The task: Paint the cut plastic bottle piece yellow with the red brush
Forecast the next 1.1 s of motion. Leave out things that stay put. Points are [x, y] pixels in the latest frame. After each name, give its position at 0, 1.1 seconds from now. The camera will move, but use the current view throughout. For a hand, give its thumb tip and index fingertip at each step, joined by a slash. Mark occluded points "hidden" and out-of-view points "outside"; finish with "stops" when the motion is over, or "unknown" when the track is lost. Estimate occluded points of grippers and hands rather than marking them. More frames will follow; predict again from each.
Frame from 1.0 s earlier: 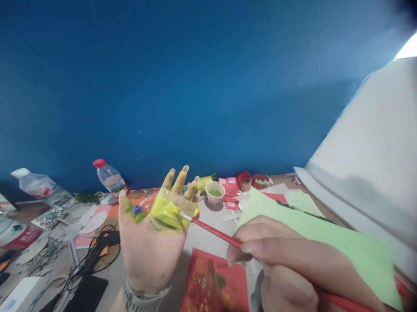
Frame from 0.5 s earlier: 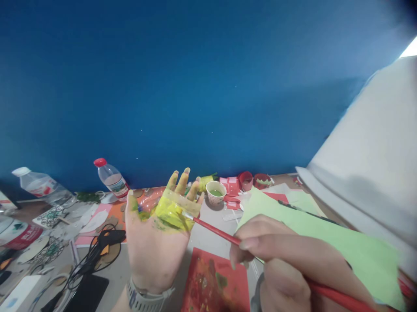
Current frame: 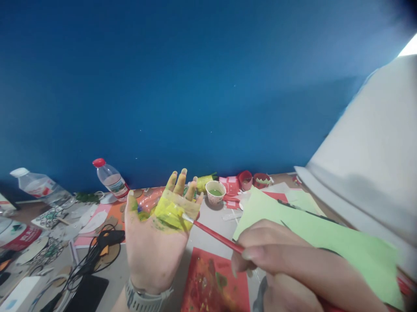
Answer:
red paintbrush: [251, 254] [271, 254]
right hand: [291, 270]/[255, 263] [243, 228]/[236, 249]

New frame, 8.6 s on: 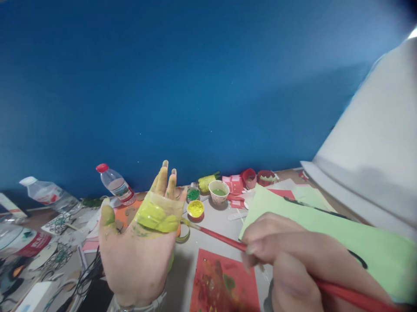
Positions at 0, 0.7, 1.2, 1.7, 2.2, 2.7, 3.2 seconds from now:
red paintbrush: hidden [173, 244] [181, 231] [178, 250] [231, 216] [208, 189] [373, 193]
cut plastic bottle piece painted yellow: [159, 214] [170, 226] [171, 227] [175, 236] [142, 203] [138, 205] [135, 207]
left hand: [115, 201]/[157, 174] [137, 196]/[170, 171] [126, 202]/[167, 169] [171, 198]/[177, 174] [76, 225]/[133, 164] unknown

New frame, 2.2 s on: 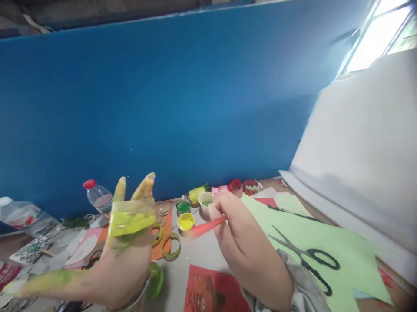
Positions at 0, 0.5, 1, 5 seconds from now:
red paintbrush: [210, 225] [196, 201] [294, 202] hidden
cut plastic bottle piece painted yellow: [132, 218] [128, 221] [125, 223] [145, 244]
right hand: [212, 210]/[218, 226] [185, 211]/[187, 203] [257, 184]/[243, 202] unknown

